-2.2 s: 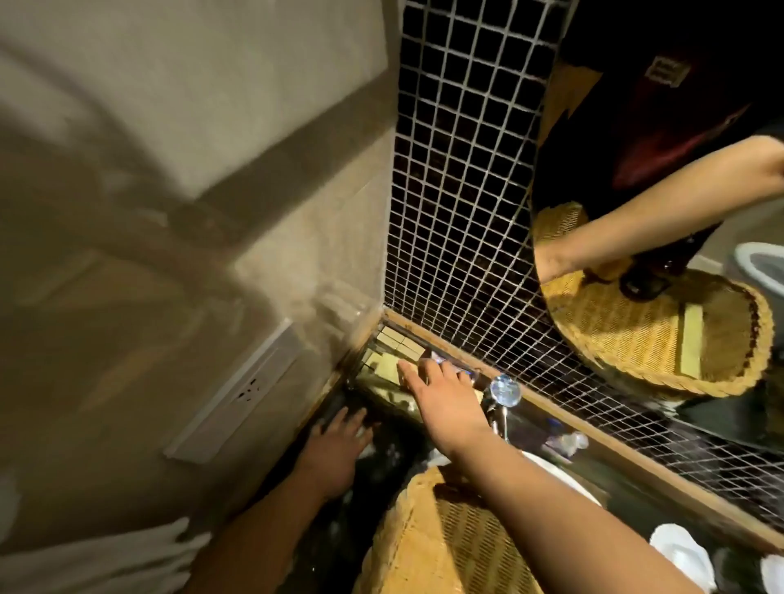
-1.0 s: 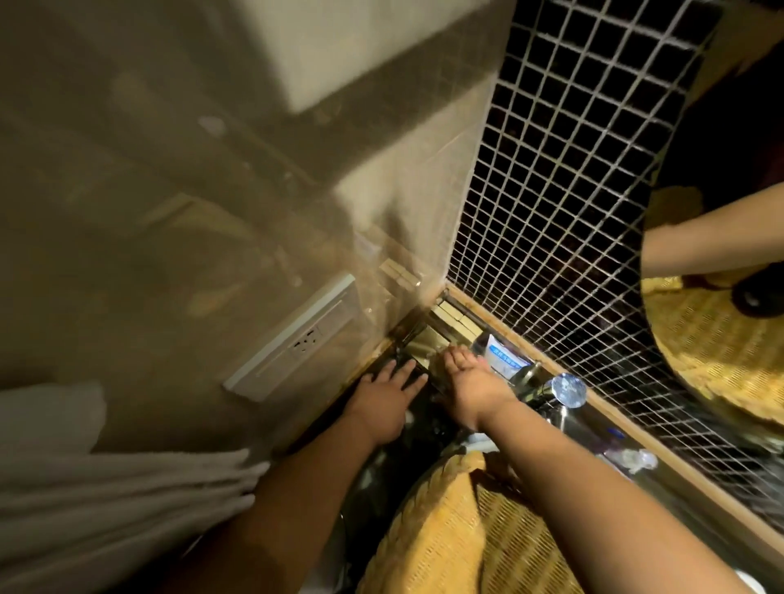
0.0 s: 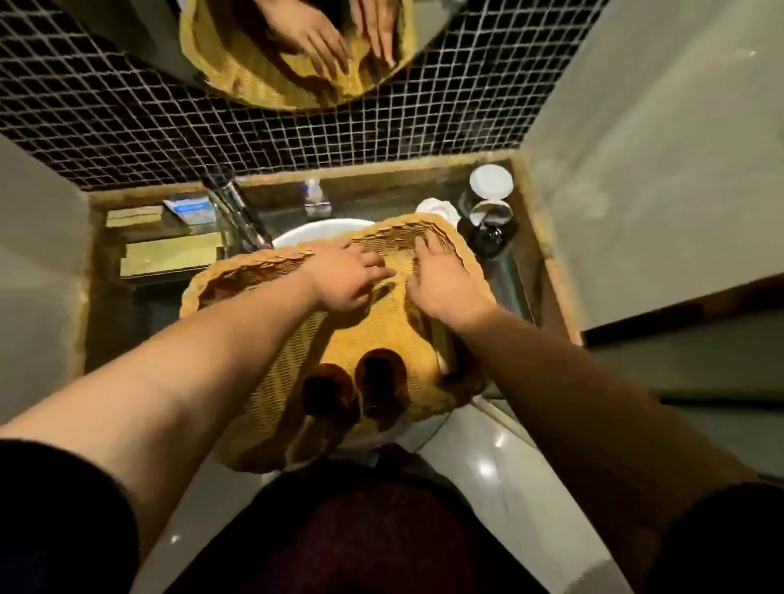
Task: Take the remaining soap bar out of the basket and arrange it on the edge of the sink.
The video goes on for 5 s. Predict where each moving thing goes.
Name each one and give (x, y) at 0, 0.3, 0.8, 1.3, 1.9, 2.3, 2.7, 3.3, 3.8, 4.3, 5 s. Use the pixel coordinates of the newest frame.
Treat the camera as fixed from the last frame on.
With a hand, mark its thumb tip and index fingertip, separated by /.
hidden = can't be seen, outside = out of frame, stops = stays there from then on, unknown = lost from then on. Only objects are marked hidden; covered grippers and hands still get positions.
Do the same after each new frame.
long pale yellow soap box: (442, 340) (435, 294) (403, 311) (335, 315) (302, 264) (163, 190) (86, 207) (124, 226) (144, 234) (153, 246) (163, 244)
left hand: (371, 295)/(395, 265) (411, 312)/(444, 293) (395, 305)/(405, 292) (310, 331)/(329, 300) (264, 293)/(285, 253) (110, 225)/(136, 173) (52, 238)/(53, 182) (88, 248)/(100, 210) (126, 255)/(128, 226) (131, 261)/(137, 237) (142, 272)/(146, 238)
right hand: (411, 276)/(421, 233) (427, 330)/(441, 297) (422, 328)/(406, 297) (345, 320)/(345, 312) (347, 268)/(300, 248) (231, 198)/(156, 165) (154, 201)/(84, 188) (172, 219)/(125, 213) (180, 222)/(135, 214) (187, 235)/(154, 224) (200, 236)/(176, 230)

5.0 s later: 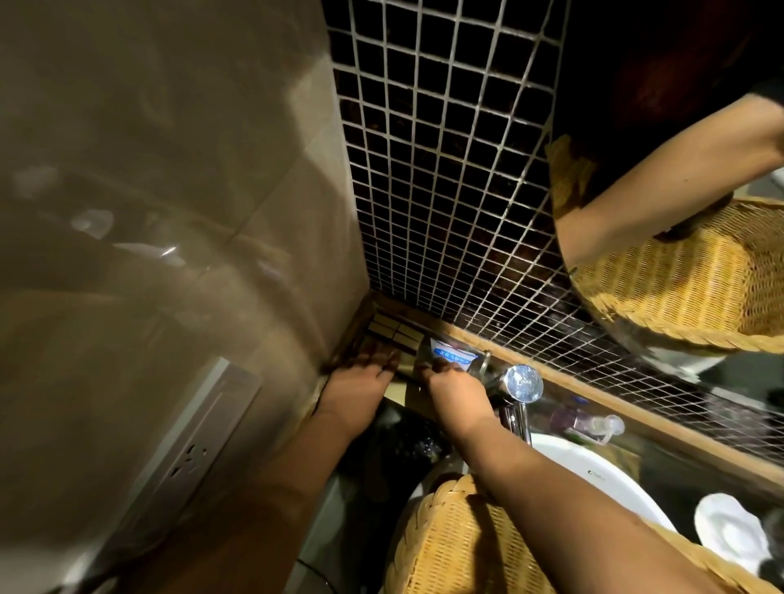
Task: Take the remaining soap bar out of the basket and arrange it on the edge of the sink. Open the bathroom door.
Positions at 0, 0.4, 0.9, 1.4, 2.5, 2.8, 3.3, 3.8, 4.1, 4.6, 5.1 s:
long pale yellow soap box: (403, 371) (408, 374) (410, 375) (404, 376) (440, 442) (440, 442) (440, 442) hidden hidden hidden hidden
left hand: (371, 391)/(391, 355) (375, 401)/(400, 365) (382, 411)/(398, 370) (381, 416)/(397, 373) (457, 473)/(479, 399) (563, 554)/(598, 472) outside unknown
right hand: (444, 392)/(423, 367) (440, 392)/(424, 370) (409, 412)/(426, 365) (401, 421)/(422, 371) (513, 503)/(507, 430) outside/(659, 507) outside unknown

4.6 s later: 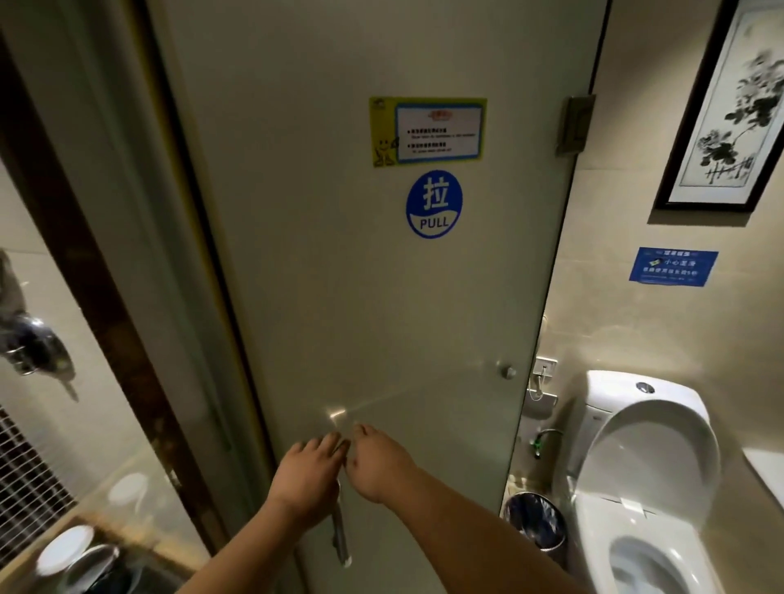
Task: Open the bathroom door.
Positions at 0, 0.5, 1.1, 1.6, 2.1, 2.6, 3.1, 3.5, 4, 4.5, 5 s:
frosted glass shower door: (392, 288) (382, 309) (382, 334) (401, 383) (488, 475) (615, 525) outside outside outside outside (633, 453)
left hand: (336, 478)/(350, 436) (312, 517)/(333, 459) (311, 529)/(335, 467) outside/(378, 544) outside outside outside outside outside outside/(770, 553) (364, 526)/(369, 477)
right hand: (350, 452)/(357, 418) (320, 486)/(328, 447) (331, 489)/(339, 468) (376, 564)/(380, 534) outside outside outside outside outside outside (460, 519)/(482, 454)

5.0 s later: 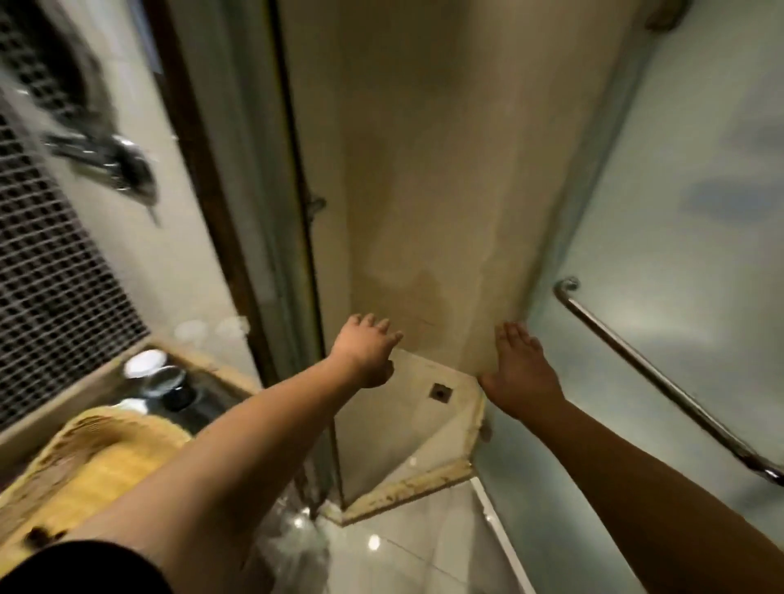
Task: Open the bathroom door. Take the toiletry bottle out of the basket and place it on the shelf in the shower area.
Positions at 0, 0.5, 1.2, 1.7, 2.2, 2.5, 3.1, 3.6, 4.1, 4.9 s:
light amber pump bottle: hidden outside outside outside outside outside (49, 386) (327, 312) (467, 284) (432, 235)
dark brown pump bottle: hidden (81, 556) (81, 556) (78, 558) (61, 554) (52, 551) (102, 360) (372, 325) (513, 308) (472, 238)
left hand: (394, 360)/(400, 328) (64, 439)/(44, 410) outside outside (62, 593)/outside (53, 589)/outside (83, 399)/(7, 370) (342, 336)/(316, 302) (478, 303)/(459, 271) (440, 252)/(428, 224)
right hand: (476, 364)/(504, 319) (112, 416)/(107, 353) (100, 549)/(29, 504) outside/(70, 547) outside/(48, 551) (64, 585)/(35, 540) (82, 395)/(108, 341) (346, 334)/(380, 308) (487, 320)/(516, 290) (460, 250)/(468, 223)

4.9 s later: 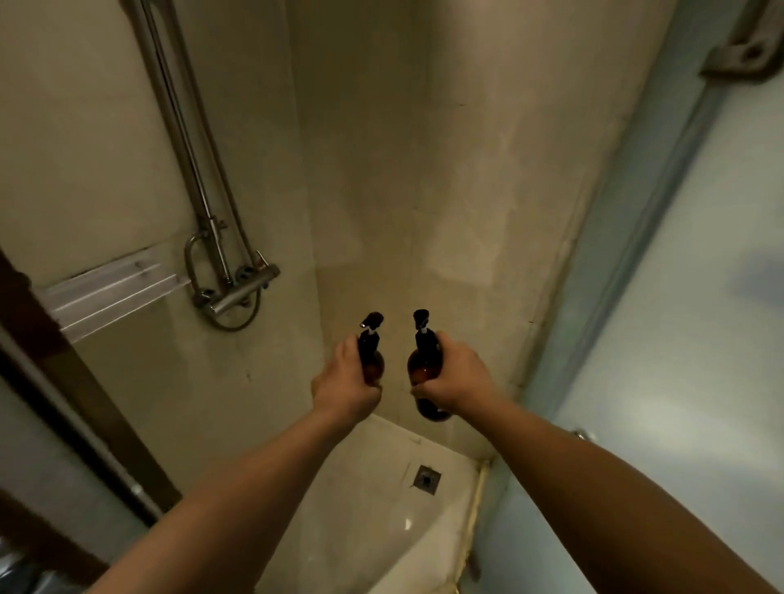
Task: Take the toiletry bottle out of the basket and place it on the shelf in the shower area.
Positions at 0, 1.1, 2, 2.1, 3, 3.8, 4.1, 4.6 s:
light amber pump bottle: (370, 361) (269, 210) (99, 221) (102, 225) (104, 258) (105, 255) (101, 257) (77, 265)
dark brown pump bottle: (426, 371) (292, 208) (133, 206) (134, 210) (137, 240) (138, 243) (133, 246) (112, 251)
left hand: (381, 388)/(363, 346) (285, 220)/(260, 203) (123, 216)/(66, 206) (125, 221)/(70, 212) (124, 257)/(69, 253) (123, 264)/(90, 238) (117, 267)/(82, 236) (98, 276)/(58, 246)
right hand: (406, 393)/(420, 346) (286, 217)/(286, 198) (127, 219)/(109, 191) (127, 223)/(109, 194) (133, 252)/(119, 226) (145, 253)/(113, 228) (140, 252)/(106, 231) (118, 259)/(85, 237)

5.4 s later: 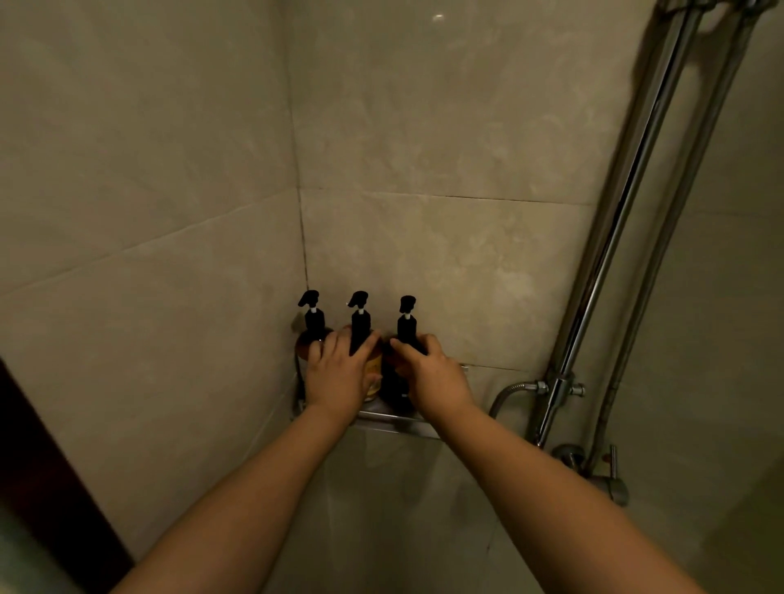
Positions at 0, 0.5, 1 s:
left hand: (377, 372)/(371, 325) (377, 377)/(374, 323) (376, 414)/(373, 348)
right hand: (410, 380)/(395, 339) (387, 382)/(397, 337) (391, 405)/(396, 338)

